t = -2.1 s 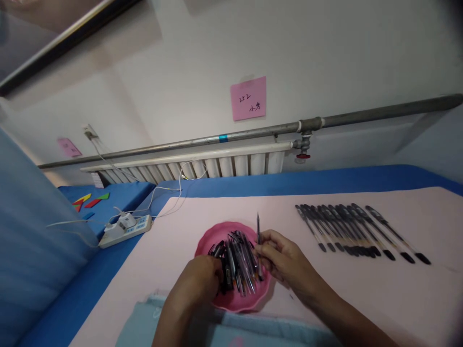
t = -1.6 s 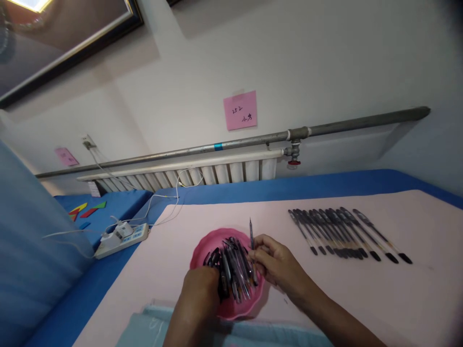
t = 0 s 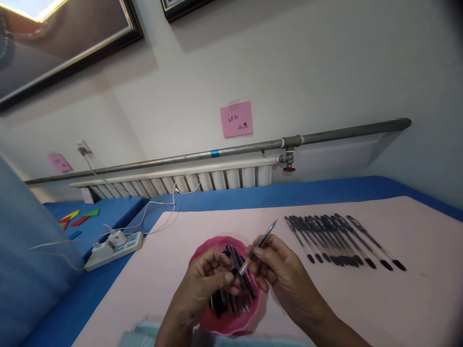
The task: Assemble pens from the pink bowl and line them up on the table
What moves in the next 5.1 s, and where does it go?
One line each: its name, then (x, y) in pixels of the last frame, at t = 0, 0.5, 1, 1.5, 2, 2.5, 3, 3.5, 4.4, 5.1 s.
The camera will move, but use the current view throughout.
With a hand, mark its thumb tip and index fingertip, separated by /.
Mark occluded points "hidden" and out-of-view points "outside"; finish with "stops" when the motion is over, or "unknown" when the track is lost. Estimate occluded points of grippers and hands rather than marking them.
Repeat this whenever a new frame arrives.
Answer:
clear pen with black ink: (258, 247) (258, 248) (257, 248) (260, 247) (275, 263) (348, 328) (373, 334) (375, 315) (347, 315) (352, 319)
black pen end plug: (235, 273) (237, 275) (237, 272) (236, 264) (249, 279) (299, 333) (319, 337) (337, 329) outside outside
left hand: (236, 274)/(231, 266) (239, 276)/(234, 267) (239, 273)/(233, 264) (233, 250)/(241, 270) (248, 260)/(257, 282) (307, 306)/(321, 344) (315, 310)/outside (340, 315)/(327, 332) (191, 265)/(196, 265) (192, 276)/(198, 272)
right hand: (253, 245)/(254, 248) (255, 246)/(254, 248) (252, 247)/(254, 251) (255, 242)/(258, 248) (268, 258)/(273, 263) (346, 323)/(341, 326) (377, 330)/(367, 334) (373, 306)/(368, 318) (336, 297)/(329, 291) (344, 303)/(335, 296)

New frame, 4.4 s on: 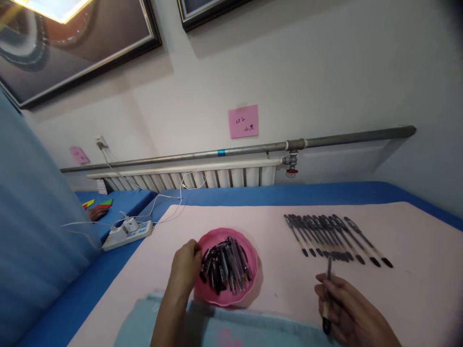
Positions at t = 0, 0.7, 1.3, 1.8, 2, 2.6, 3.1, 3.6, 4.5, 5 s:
clear pen with black ink: (328, 293) (331, 296) (329, 297) (328, 297) (329, 298) (300, 301) (276, 311) (281, 303) (286, 308) (290, 305)
black pen end plug: (326, 326) (330, 332) (329, 334) (328, 334) (329, 336) hidden hidden hidden hidden hidden
small metal pen tip: hidden hidden hidden hidden hidden (235, 250) (259, 255) (266, 261) (273, 271) (277, 271)
left hand: (196, 249)/(201, 251) (196, 260)/(201, 258) (197, 259)/(203, 258) (197, 264)/(203, 261) (197, 263)/(204, 261) (236, 248)/(231, 249) (260, 261)/(255, 255) (266, 266)/(263, 260) (276, 274)/(271, 269) (282, 276)/(283, 275)
right hand: (319, 277)/(316, 275) (324, 282)/(320, 279) (325, 281)/(317, 279) (324, 281)/(316, 280) (322, 282)/(316, 280) (293, 302)/(289, 302) (280, 328)/(281, 332) (284, 320)/(282, 324) (283, 313)/(279, 316) (293, 314)/(282, 323)

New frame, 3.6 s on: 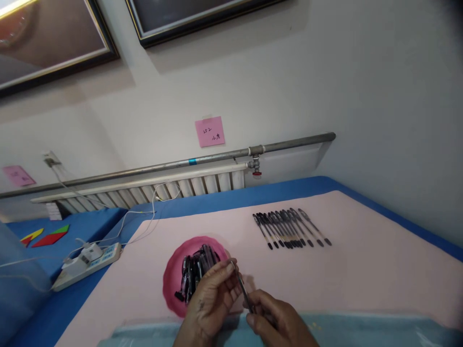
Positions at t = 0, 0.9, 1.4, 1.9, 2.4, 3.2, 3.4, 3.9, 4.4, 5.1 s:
clear pen with black ink: (247, 299) (252, 302) (252, 299) (250, 297) (251, 300) (246, 298) (247, 305) (250, 303) (255, 299) (243, 311)
small metal pen tip: (234, 261) (239, 269) (240, 269) (239, 267) (239, 267) (234, 266) hidden hidden hidden hidden
left hand: (234, 266)/(232, 261) (241, 272)/(238, 268) (244, 273)/(246, 272) (241, 266)/(244, 268) (238, 263)/(243, 270) (234, 262)/(243, 268) (240, 270)/(238, 276) (169, 255)/(176, 255) (181, 295)/(185, 295) (226, 263)/(218, 269)
right hand: (250, 315)/(249, 319) (249, 308)/(246, 313) (255, 306)/(249, 317) (251, 300)/(254, 323) (249, 299)/(251, 327) (246, 305)/(253, 325) (245, 310)/(249, 324) (245, 306)/(252, 321) (250, 297)/(254, 313) (245, 328)/(249, 335)

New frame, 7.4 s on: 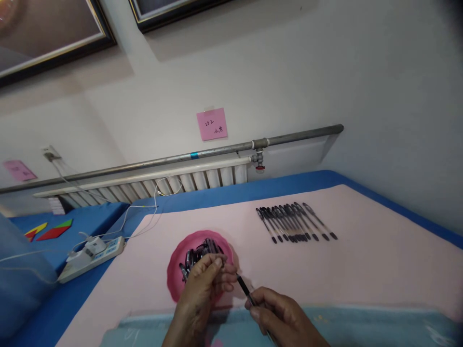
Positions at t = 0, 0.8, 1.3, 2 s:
small metal pen tip: (223, 259) (231, 282) (234, 275) (238, 270)
left hand: (225, 257)/(225, 258) (235, 271)/(238, 273) (236, 265)/(234, 277) (237, 262)/(242, 272)
right hand: (250, 305)/(250, 316) (251, 317)/(254, 326) (249, 308)/(248, 316) (250, 302)/(253, 314)

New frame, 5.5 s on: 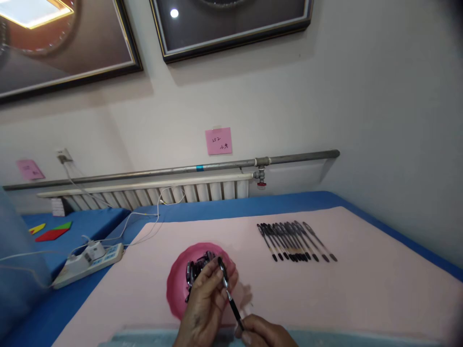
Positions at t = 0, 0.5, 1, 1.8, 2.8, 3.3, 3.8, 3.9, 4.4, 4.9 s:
clear pen with black ink: (236, 312) (240, 311) (249, 310) (292, 281) stops
clear and black pen cap: (224, 273) (231, 276) (240, 283) (283, 264) stops
left hand: (222, 270)/(218, 260) (232, 276)/(228, 265) (247, 288)/(242, 283) (243, 281)/(240, 276) unknown

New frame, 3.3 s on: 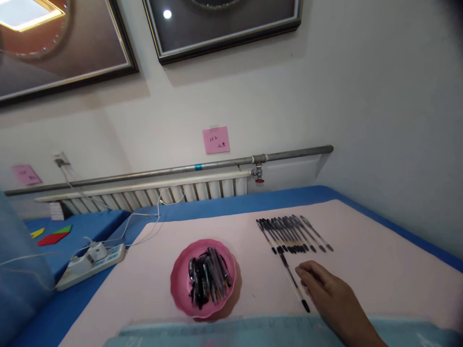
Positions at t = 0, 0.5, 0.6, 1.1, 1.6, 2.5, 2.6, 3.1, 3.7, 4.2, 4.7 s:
clear empty pen barrel: hidden hidden hidden hidden (193, 271) (196, 271) (196, 270) (197, 264) (195, 261) (193, 263) (182, 265)
black ink refill: hidden hidden hidden hidden hidden hidden hidden (222, 226) (219, 228) (216, 232) (188, 247)
right hand: (299, 268)/(299, 278) (298, 270)/(298, 281) (297, 269)/(297, 281) (285, 273)/(288, 283) (224, 261)/(221, 269) (218, 263)/(216, 266) (217, 263)/(216, 264) (218, 222)/(220, 228) (216, 223)/(218, 230) (214, 227)/(217, 233) (201, 246)/(200, 252)

